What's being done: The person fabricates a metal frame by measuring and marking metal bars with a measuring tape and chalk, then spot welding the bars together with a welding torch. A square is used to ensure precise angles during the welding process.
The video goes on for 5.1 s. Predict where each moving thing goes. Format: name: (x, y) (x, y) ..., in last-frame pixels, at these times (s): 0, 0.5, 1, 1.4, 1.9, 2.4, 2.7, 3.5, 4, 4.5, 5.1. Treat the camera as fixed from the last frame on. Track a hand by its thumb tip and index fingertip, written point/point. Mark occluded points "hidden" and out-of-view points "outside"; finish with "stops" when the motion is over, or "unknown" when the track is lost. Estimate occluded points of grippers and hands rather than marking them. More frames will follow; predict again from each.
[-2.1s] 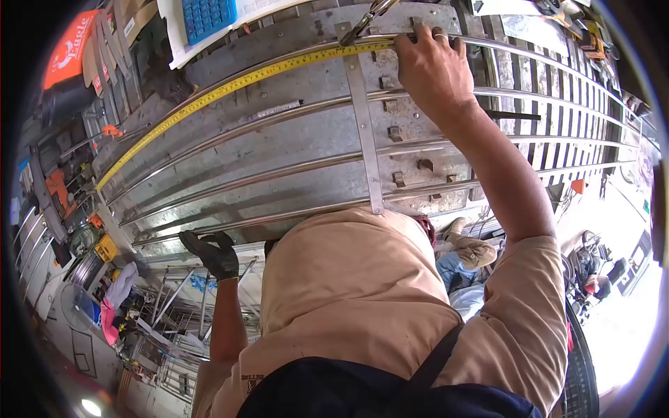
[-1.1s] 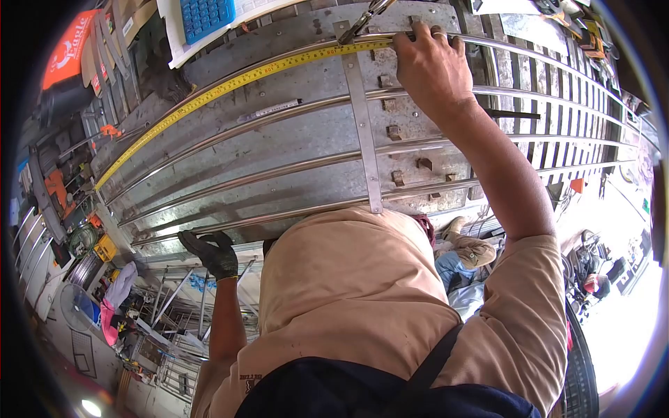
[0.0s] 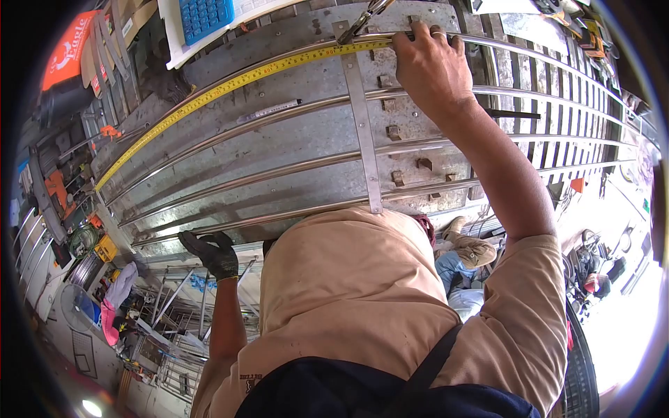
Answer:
yellow tape measure: (246, 78) (246, 77) (247, 76) (246, 78) (228, 85) (201, 208) (203, 243) (242, 229) (323, 230) (320, 226) (294, 256)
left hand: (214, 234)/(187, 230) (214, 234)/(187, 230) (213, 235)/(188, 230) (213, 234)/(189, 230) (202, 236)/(189, 218) (142, 214)/(148, 214) (141, 243)/(150, 243) (158, 238)/(154, 238) (268, 242)/(257, 232) (261, 238)/(253, 228) (217, 246)/(212, 244)
right hand: (412, 51)/(408, 39) (413, 52)/(408, 43) (414, 51)/(411, 42) (414, 50)/(410, 41) (410, 50)/(409, 46) (419, 173)/(421, 168) (420, 217)/(425, 212) (430, 217)/(433, 210) (433, 213)/(433, 208) (432, 214)/(431, 205) (415, 240)/(426, 214)

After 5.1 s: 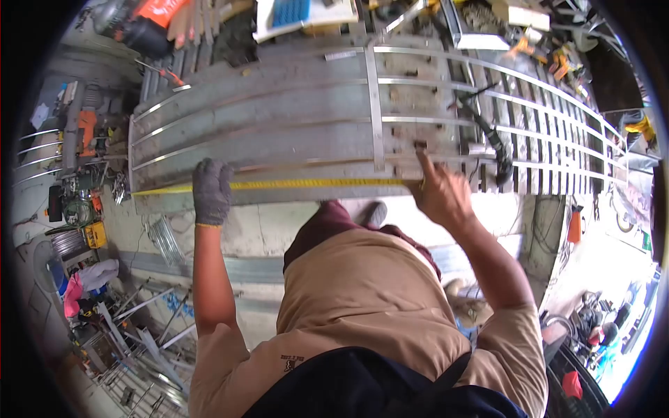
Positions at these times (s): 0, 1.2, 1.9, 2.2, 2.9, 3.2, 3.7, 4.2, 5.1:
yellow tape measure: (298, 184) (503, 33) (505, 54) stops
small metal square: outside outside outside outside (354, 53) (373, 95) (401, 174) (392, 135) (386, 135)
left hand: (229, 168)/(225, 167) (326, 168)/(319, 140) (360, 220)/(350, 217) (355, 213)/(346, 212) outside outside (390, 185)/(398, 168) (373, 168)/(367, 119) (357, 165)/(372, 129)
right hand: (412, 184)/(420, 154) (475, 29)/(481, 31) (498, 53)/(501, 45) (505, 95)/(508, 81) (464, 167)/(482, 137) (484, 180)/(499, 166) (417, 167)/(403, 176) (388, 139)/(397, 131) (378, 137)/(383, 131)

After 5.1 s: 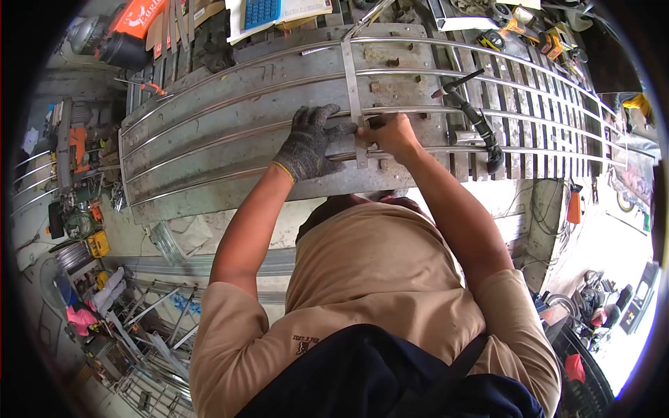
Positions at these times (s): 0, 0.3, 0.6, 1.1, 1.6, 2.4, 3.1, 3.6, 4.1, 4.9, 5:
black welding torch: (473, 115) (473, 115) (473, 115) (473, 115) (492, 113) (357, 101) (350, 103) (346, 106) (343, 109) (343, 108) (354, 93)
left hand: (340, 164)/(351, 127) (339, 163)/(348, 121) (338, 161)/(341, 109) (336, 162)/(346, 114) (333, 159)/(343, 116) (328, 165)/(346, 132) stops
right hand: (359, 134)/(365, 126) (358, 134)/(364, 128) (358, 135)/(365, 127) (398, 122)/(409, 113) (494, 138)/(508, 115) (392, 121)/(357, 81) (374, 117)/(348, 85) (371, 118)/(345, 90) (373, 122)/(344, 96) (373, 124)/(343, 90) (385, 112)/(361, 72)

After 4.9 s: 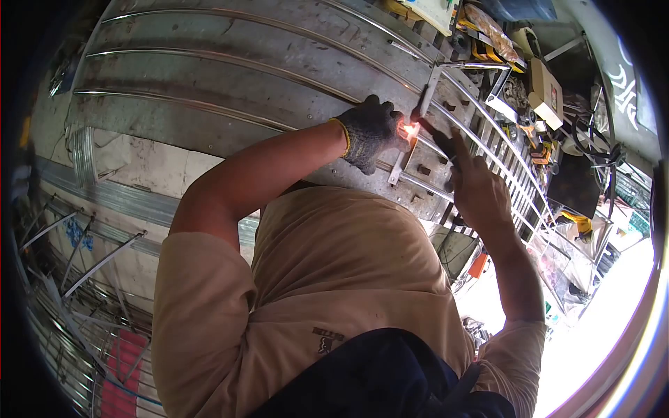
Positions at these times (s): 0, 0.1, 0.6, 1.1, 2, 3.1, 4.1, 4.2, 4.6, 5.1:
black welding torch: (441, 140) (459, 137) (499, 182) (500, 216) (429, 185) (415, 186) (499, 185) (502, 190) (464, 178) (458, 174)
left hand: (369, 165)/(400, 145) (369, 163)/(401, 145) (369, 165)/(405, 145) (366, 187)/(360, 166) (392, 178)/(377, 160) (388, 181)/(376, 161) (370, 209)/(361, 193) (377, 203)/(369, 186) (404, 137)/(413, 108) (398, 145)/(400, 118)
right hand: (457, 172)/(457, 130) (471, 170)/(480, 130) (496, 209)/(519, 183) (499, 241)/(516, 216) (448, 202)/(441, 170) (437, 209)/(426, 180) (501, 214)/(524, 187) (501, 214)/(524, 191) (456, 196)/(477, 174) (448, 194)/(469, 172)

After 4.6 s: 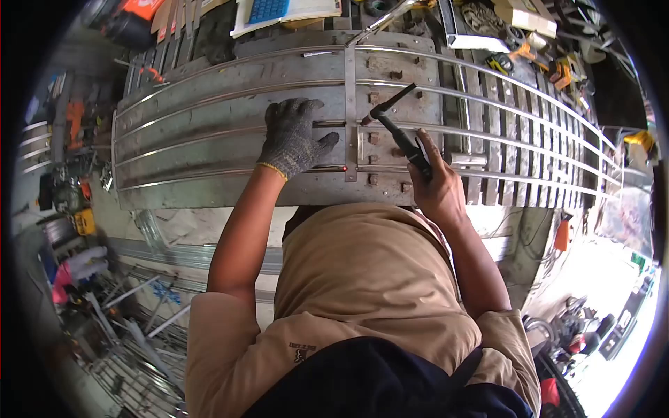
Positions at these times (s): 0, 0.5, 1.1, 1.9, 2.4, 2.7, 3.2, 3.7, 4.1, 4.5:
black welding torch: (406, 142) (400, 141) (398, 141) (434, 141) (469, 130) (465, 127) (458, 129) (456, 130) (451, 132) (451, 131)
small metal square: (362, 146) (362, 146) (362, 146) (361, 141) (391, 142) (332, 124) (349, 113) (350, 117) (337, 105) (340, 102)
left hand: (329, 134)/(320, 104) (338, 143)/(329, 118) (343, 143)/(326, 115) (365, 149)/(348, 146) (392, 151)/(386, 148) (330, 124)/(323, 128) (332, 103)/(325, 103) (352, 103)/(338, 107) (331, 91)/(327, 97) (337, 92)/(333, 99)
right hand: (414, 167)/(423, 130) (406, 168)/(416, 132) (410, 174)/(411, 138) (438, 169)/(469, 137) (474, 154)/(494, 124) (470, 153)/(487, 122) (461, 157)/(475, 127) (459, 159)/(475, 129) (454, 159)/(471, 135) (455, 158)/(468, 133)

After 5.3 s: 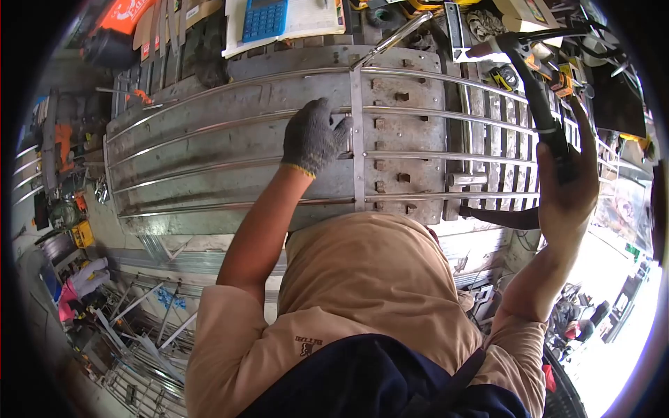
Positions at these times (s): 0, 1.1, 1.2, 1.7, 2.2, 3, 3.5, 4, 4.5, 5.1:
black welding torch: (540, 104) (364, 104) (367, 102) (411, 120) (414, 134) (407, 135) (418, 136) (575, 143) (348, 105) (342, 107)
small metal square: (343, 134) hidden hidden hidden hidden hidden hidden (349, 135) (354, 122) (357, 122)
left hand: (348, 120)/(329, 112) (356, 126)/(331, 109) (356, 125)/(331, 108) (362, 127)/(330, 111) (363, 130)/(331, 113) (361, 129)/(328, 108) (364, 130)/(330, 112) (348, 132)/(325, 125) (355, 132)/(348, 124) (360, 131)/(349, 124)
right hand: (544, 148)/(574, 105) (395, 127)/(371, 85) (396, 124)/(373, 82) (423, 146)/(430, 108) (416, 157)/(428, 120) (411, 165)/(418, 130) (420, 162)/(451, 125) (579, 175)/(599, 142) (376, 118)/(350, 84) (368, 120)/(345, 93)

